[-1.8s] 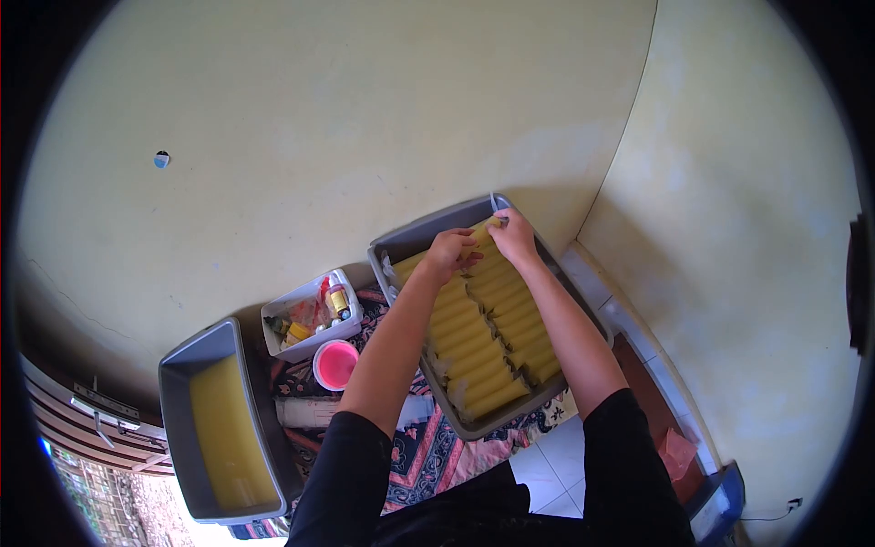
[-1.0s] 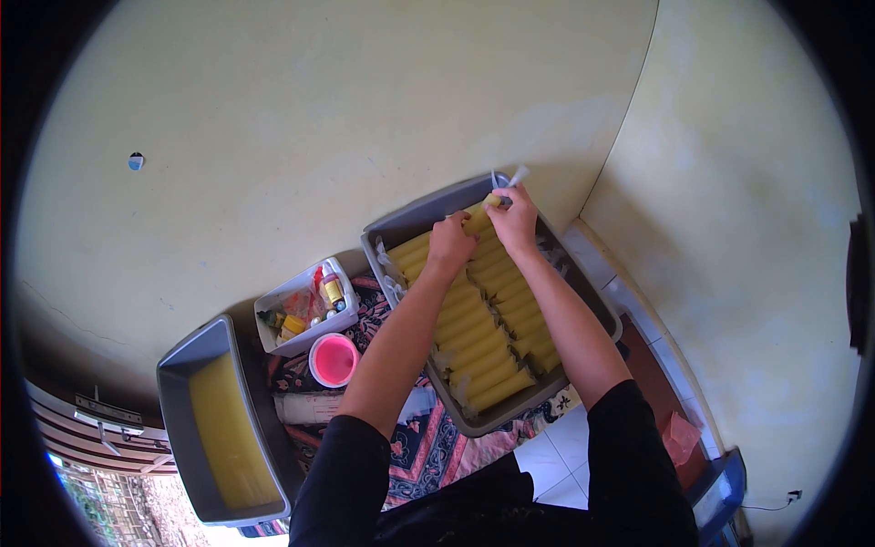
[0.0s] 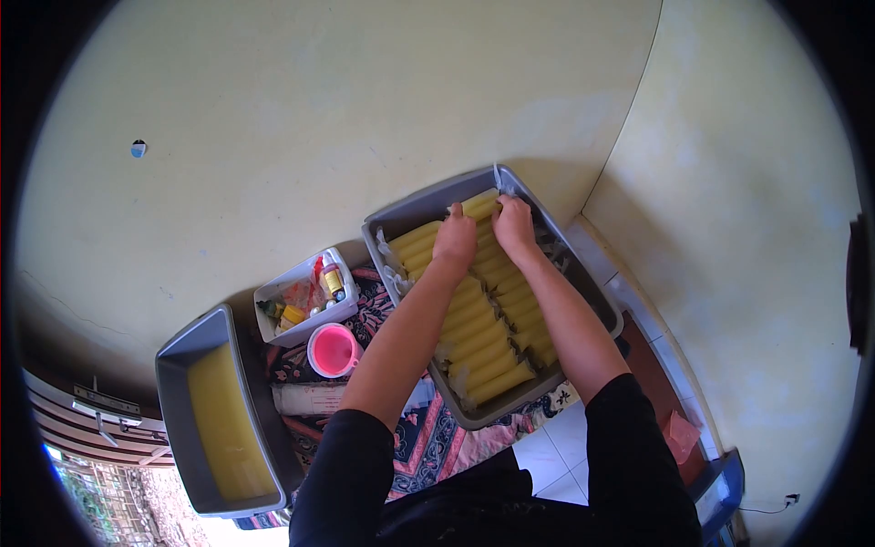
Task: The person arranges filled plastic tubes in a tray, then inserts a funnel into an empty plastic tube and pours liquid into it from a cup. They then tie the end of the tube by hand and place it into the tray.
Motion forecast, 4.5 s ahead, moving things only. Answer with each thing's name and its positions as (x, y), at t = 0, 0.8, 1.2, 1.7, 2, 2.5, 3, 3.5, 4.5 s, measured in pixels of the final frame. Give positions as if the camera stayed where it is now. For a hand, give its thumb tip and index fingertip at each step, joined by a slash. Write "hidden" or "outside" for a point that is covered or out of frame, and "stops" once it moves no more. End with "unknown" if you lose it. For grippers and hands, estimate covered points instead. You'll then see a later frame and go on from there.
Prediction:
left hand: (465, 234)/(465, 226) (472, 248)/(468, 239) (475, 265)/(464, 253) (434, 292)/(430, 276) (389, 353)/(387, 338) (374, 409)/(371, 394) (386, 409)/(381, 390) (387, 401)/(384, 392) (373, 390)/(371, 387)
right hand: (495, 205)/(497, 196) (506, 216)/(502, 216) (505, 218)/(502, 220) (477, 242)/(482, 228) (420, 314)/(420, 301) (413, 397)/(404, 375) (417, 398)/(412, 386) (399, 401)/(398, 388) (396, 408)/(402, 387)

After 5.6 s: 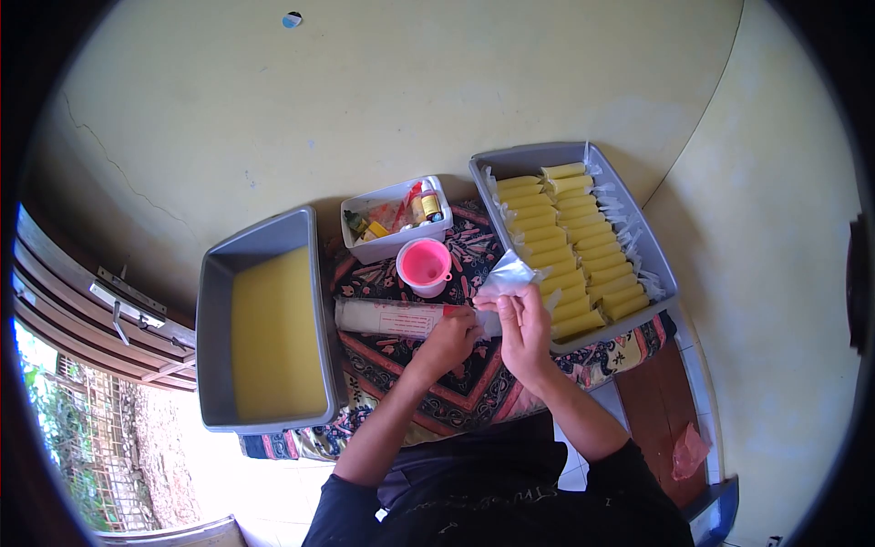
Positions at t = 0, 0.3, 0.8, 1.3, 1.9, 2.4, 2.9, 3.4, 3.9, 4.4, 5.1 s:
clear empty plastic tube: (503, 284) (544, 274) (509, 279) (506, 282) (424, 349) (412, 329) (405, 326) (411, 331) (413, 329) (398, 310) (395, 304)
pink plastic funnel: (424, 263) (424, 263) (424, 263) (424, 263) (424, 263) (422, 262) (429, 259) (432, 257) (434, 264) (433, 251) (448, 234)
translucent white plastic cup: (427, 284) (427, 284) (427, 284) (427, 284) (427, 284) (427, 284) (429, 287) (427, 288) (432, 290) (428, 275) (406, 262)
left hand: (474, 328)/(476, 324) (477, 328)/(478, 326) (470, 314)/(467, 303) (427, 318)/(439, 313) (410, 322)/(417, 320) (388, 307)/(391, 305) (376, 301)/(382, 300) (385, 303)/(389, 305) (389, 304)/(393, 304) (376, 288)/(379, 288) (393, 292)/(387, 288)
right hand: (498, 294)/(498, 293) (551, 278)/(544, 265) (564, 262)/(552, 259) (553, 263)/(543, 265) (431, 337)/(432, 340) (441, 285)/(438, 272) (441, 276)/(441, 266) (442, 281)/(446, 272) (453, 280)/(450, 272) (441, 272)/(442, 266) (466, 262)/(469, 252)

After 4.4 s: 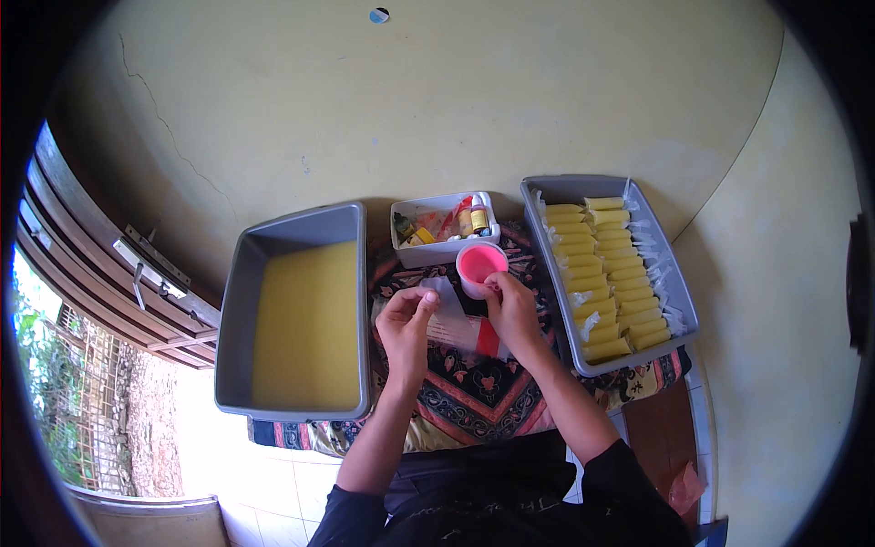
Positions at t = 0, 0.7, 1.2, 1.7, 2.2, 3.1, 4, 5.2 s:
clear empty plastic tube: (448, 315) (444, 309) (454, 318) (453, 322) (457, 327) (447, 341) (390, 377) (416, 361)
pink plastic funnel: (481, 264) (508, 248) (506, 256) (503, 262) (505, 261) (437, 284) (362, 304) (413, 296)
translucent white plastic cup: (477, 286) (472, 269) (472, 269) (472, 269) (472, 269) (483, 270) (452, 242) (423, 215)
left hand: (430, 290)/(432, 291) (445, 297)/(439, 292) (462, 299)/(452, 294) (461, 301)/(452, 294) (462, 299)/(456, 292) (451, 316)/(443, 297) (384, 343)/(378, 321) (423, 327)/(417, 305)
right hand: (488, 285)/(490, 279) (526, 276)/(529, 267) (533, 284)/(534, 272) (528, 290)/(529, 278) (531, 291)/(532, 278) (508, 271)/(509, 284) (477, 254)/(481, 274) (445, 281)/(471, 282)

